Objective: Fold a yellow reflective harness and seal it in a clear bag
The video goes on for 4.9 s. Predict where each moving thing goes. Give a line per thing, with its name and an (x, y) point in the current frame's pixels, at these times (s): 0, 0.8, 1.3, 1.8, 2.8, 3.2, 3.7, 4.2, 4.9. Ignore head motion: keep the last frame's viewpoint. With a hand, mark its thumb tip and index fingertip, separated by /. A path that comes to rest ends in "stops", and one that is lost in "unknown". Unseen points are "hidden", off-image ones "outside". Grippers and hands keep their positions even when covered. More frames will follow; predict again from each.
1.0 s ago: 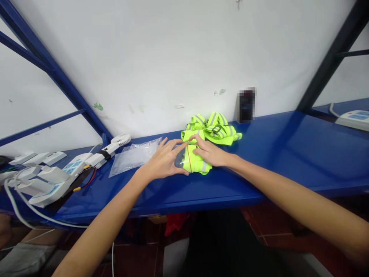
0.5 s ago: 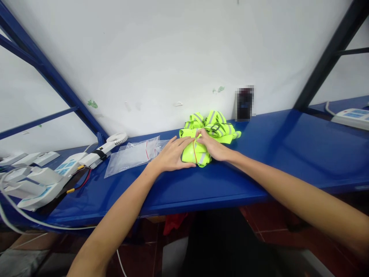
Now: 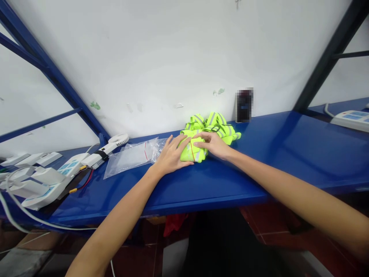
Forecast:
yellow reflective harness: (194, 151) (195, 149) (195, 150) (193, 148) (187, 150) (189, 150) (189, 150) (188, 150) (185, 155)
right hand: (194, 144)/(192, 140) (195, 141)/(194, 136) (194, 140)/(196, 135) (196, 143)/(194, 136) (197, 154)/(185, 137) (197, 155)/(190, 142) (198, 156)/(190, 143) (198, 157)/(193, 145) (192, 158)/(194, 152)

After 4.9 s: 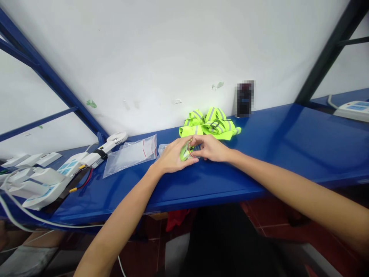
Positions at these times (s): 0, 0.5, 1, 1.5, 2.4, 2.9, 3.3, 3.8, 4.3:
yellow reflective harness: (183, 152) (174, 153) (170, 153) (170, 154) (170, 155) (189, 171) (186, 169) (189, 169) (188, 170)
clear zip bag: (175, 152) (176, 153) (177, 153) (178, 154) (179, 156) (189, 169) (186, 167) (188, 168) (188, 168)
left hand: (197, 160)/(194, 137) (197, 159)/(197, 135) (196, 156)/(198, 134) (185, 146)/(187, 142) (188, 150)/(188, 143) (193, 147)/(189, 139) (191, 152)/(192, 142) (187, 141)/(185, 144) (191, 142)/(189, 144)
right hand: (191, 155)/(193, 149) (191, 156)/(191, 161) (194, 158)/(192, 161) (193, 139)/(198, 151) (193, 153)/(198, 151) (194, 145)/(190, 142) (193, 145)/(192, 148) (192, 143)/(193, 148) (192, 142)/(194, 146)

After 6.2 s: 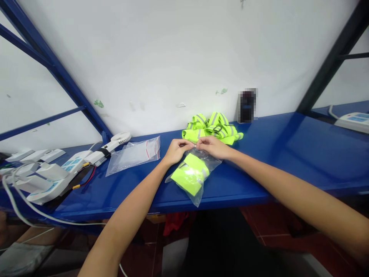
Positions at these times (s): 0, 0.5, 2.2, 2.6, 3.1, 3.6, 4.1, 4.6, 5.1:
yellow reflective harness: (190, 175) (188, 175) (147, 136) (144, 136) stops
clear zip bag: (193, 172) (193, 173) (152, 128) (147, 136) stops
yellow reflective harness: (194, 135) (194, 135) (194, 135) (194, 135) (189, 143) (189, 150) (187, 152) (190, 152) (190, 157)
right hand: (197, 147)/(199, 150) (201, 153)/(211, 154) (164, 97)/(163, 110) (171, 122)/(172, 127) (192, 139)/(186, 138) (196, 149)/(187, 139) (193, 149)/(191, 145) (196, 134)/(198, 141) (197, 140)/(193, 121)

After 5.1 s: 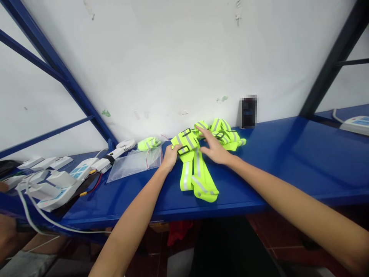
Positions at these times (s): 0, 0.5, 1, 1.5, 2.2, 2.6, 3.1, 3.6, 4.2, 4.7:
yellow reflective harness: (193, 163) (195, 170) (195, 165) (195, 157) (198, 157) (198, 154) (199, 155) (198, 160) (194, 169) (199, 182)
left hand: (182, 144)/(185, 144) (177, 138)/(187, 138) (193, 152)/(190, 142) (190, 146)/(192, 149) (193, 153)/(190, 136) (184, 150)/(187, 144) (188, 148)/(188, 151) (200, 156)/(193, 140) (187, 146)/(177, 131) (180, 139)/(181, 141)
right hand: (200, 147)/(195, 128) (194, 150)/(192, 142) (203, 132)/(202, 130) (210, 125)/(210, 130) (213, 125)/(212, 123) (214, 124)/(213, 123) (214, 125)/(213, 122) (211, 127)/(208, 127) (200, 133)/(196, 139) (199, 145)/(194, 133)

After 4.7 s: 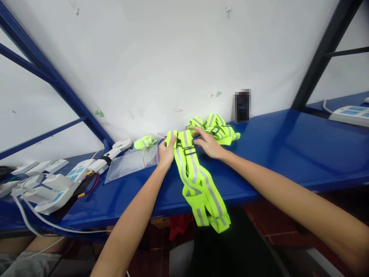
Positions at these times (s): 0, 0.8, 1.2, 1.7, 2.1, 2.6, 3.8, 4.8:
yellow reflective harness: (195, 177) (197, 182) (195, 187) stops
left hand: (175, 136)/(176, 138) (184, 144)/(183, 139) (183, 145)/(175, 133) (186, 147)/(183, 141) (188, 148)/(186, 142) (190, 149)/(187, 144) (193, 150)/(192, 144) (191, 150)/(190, 142)
right hand: (194, 141)/(189, 130) (193, 135)/(189, 134) (190, 146)/(188, 135) (188, 147)/(188, 143) (188, 148)/(187, 141) (189, 145)/(189, 136) (194, 145)/(189, 132) (197, 145)/(190, 129)

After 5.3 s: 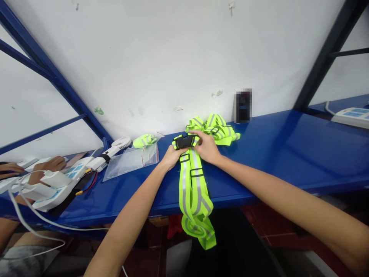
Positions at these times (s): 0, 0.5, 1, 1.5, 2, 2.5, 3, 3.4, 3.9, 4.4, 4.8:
right hand: (196, 145)/(188, 132) (186, 145)/(184, 132) (188, 144)/(187, 132) (188, 143)/(188, 129) (189, 142)/(188, 128) (190, 144)/(189, 139) (194, 144)/(183, 133) (194, 143)/(183, 132) (192, 140)/(186, 131) (199, 140)/(185, 138) (192, 144)/(182, 141)

